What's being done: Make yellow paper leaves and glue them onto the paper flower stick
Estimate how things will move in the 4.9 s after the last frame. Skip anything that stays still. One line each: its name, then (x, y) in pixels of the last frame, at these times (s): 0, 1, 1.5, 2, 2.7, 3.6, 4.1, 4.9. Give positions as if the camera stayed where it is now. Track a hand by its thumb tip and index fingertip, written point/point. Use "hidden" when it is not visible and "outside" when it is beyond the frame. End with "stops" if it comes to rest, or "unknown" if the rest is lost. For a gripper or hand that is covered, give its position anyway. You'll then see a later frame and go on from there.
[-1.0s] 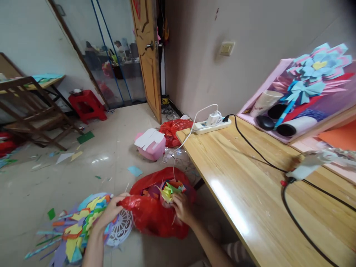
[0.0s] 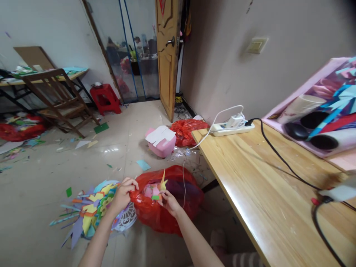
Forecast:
clear plastic tub: (154, 193) (165, 184) (171, 179) hidden outside stops
left hand: (133, 192)/(133, 198) (126, 176)/(132, 177) (147, 172)/(148, 163) outside/(341, 256) unknown

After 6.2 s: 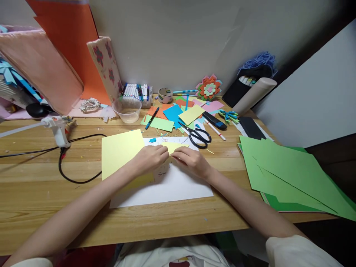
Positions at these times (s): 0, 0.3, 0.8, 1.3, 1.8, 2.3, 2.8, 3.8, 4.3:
small yellow paper piece: (171, 149) (177, 159) (172, 175) (171, 174) (181, 161) (180, 158) (177, 152) (173, 146) (170, 150)
left hand: (166, 156)/(164, 161) (173, 155)/(174, 156) (175, 161)/(172, 171) (175, 160)/(172, 170) (175, 165)/(180, 164) (174, 167)/(179, 166) (172, 165)/(181, 161) (175, 156)/(177, 158) (177, 159)/(178, 163)
right hand: (176, 159)/(170, 158) (184, 154)/(181, 154) (177, 161)/(176, 162) (179, 163)/(174, 162) (184, 162)/(184, 161) (186, 164)/(183, 163) (187, 162)/(182, 160) (183, 160)/(178, 161) (181, 158)/(180, 158)

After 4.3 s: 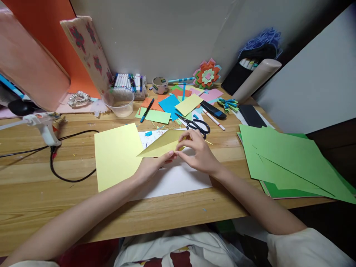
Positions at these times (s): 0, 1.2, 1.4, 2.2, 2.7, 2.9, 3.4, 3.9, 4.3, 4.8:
small yellow paper piece: (166, 143) (168, 141) (167, 141) (170, 141) (172, 132) (172, 136) (176, 149) (172, 167) (167, 171) (174, 159)
left hand: (174, 152)/(175, 156) (171, 147)/(174, 156) (171, 147)/(172, 156) (175, 149)/(177, 161) (170, 146)/(169, 162) (174, 161)/(175, 157) (170, 154)/(173, 153) (175, 156)/(172, 163) (176, 159)/(168, 167) (172, 160)/(174, 162)
right hand: (178, 151)/(177, 151) (175, 147)/(179, 153) (173, 150)/(173, 151) (177, 149)/(176, 154) (182, 141)/(179, 149) (181, 143)/(177, 150) (183, 153)/(181, 148) (181, 158)/(175, 158) (181, 164)/(175, 161) (178, 157)/(176, 156)

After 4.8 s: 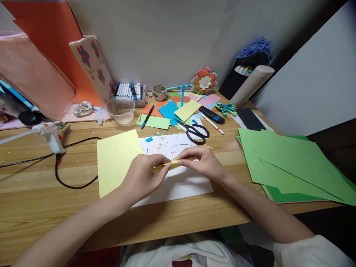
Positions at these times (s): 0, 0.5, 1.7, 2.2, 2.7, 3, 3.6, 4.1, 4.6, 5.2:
small yellow paper piece: (173, 164) (174, 162) (175, 163) (176, 163) (176, 163) (175, 162) (174, 154) (172, 146) (170, 152) (168, 154)
left hand: (171, 165)/(173, 167) (171, 165)/(176, 166) (171, 165)/(174, 167) (172, 166)/(174, 168) (172, 164)/(171, 167) (170, 161)/(167, 166) (168, 158)/(171, 162) (165, 157)/(172, 157) (165, 161)/(168, 165) (165, 161)/(164, 165)
right hand: (177, 162)/(175, 161) (178, 161)/(177, 162) (180, 165)/(178, 164) (182, 166)/(177, 165) (182, 165)/(179, 167) (182, 161)/(181, 164) (183, 159)/(179, 159) (182, 156)/(177, 156) (176, 162)/(174, 164) (174, 162)/(174, 162)

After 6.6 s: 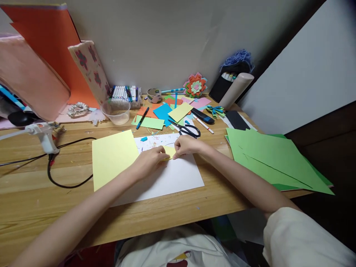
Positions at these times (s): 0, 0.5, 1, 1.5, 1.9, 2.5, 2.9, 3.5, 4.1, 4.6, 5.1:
small yellow paper piece: (169, 151) (168, 152) (165, 150) (165, 167) (163, 168) (165, 168) (163, 169) (170, 169) (169, 163) (174, 156) (179, 151)
left hand: (164, 161)/(170, 159) (166, 161)/(168, 160) (161, 159)/(161, 160) (164, 158)/(164, 159) (158, 160)/(162, 162) (155, 173)/(161, 164) (152, 171)/(153, 169) (161, 161)/(165, 163) (169, 156)/(166, 160) (166, 155)/(167, 158) (165, 157)/(171, 158)
right hand: (173, 160)/(181, 155) (175, 158)/(175, 155) (169, 155)/(170, 158) (169, 157)/(167, 159) (169, 159)/(166, 161) (174, 165)/(167, 161) (176, 164)/(168, 161) (174, 160)/(172, 156) (179, 151)/(177, 152) (183, 152)/(181, 150) (192, 148)/(185, 145)

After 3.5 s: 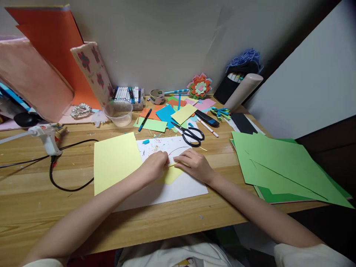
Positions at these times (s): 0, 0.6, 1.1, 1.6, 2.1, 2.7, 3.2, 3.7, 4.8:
small yellow paper piece: (172, 174) (171, 168) (177, 161) (182, 157) (185, 160) (183, 157) (183, 156) (184, 156) (168, 159)
left hand: (163, 166)/(167, 167) (171, 161)/(168, 165) (168, 160)/(169, 163) (167, 163)/(174, 164) (169, 165)/(173, 167) (175, 156)/(176, 158) (179, 157)/(177, 159) (172, 154)/(176, 156) (165, 167)/(166, 169)
right hand: (177, 165)/(174, 161) (181, 156)/(180, 156) (186, 158)/(184, 155) (196, 154)/(188, 151) (190, 160)/(187, 156) (191, 158)/(189, 155) (189, 158)/(185, 156) (189, 155)/(188, 155) (175, 165)/(173, 167)

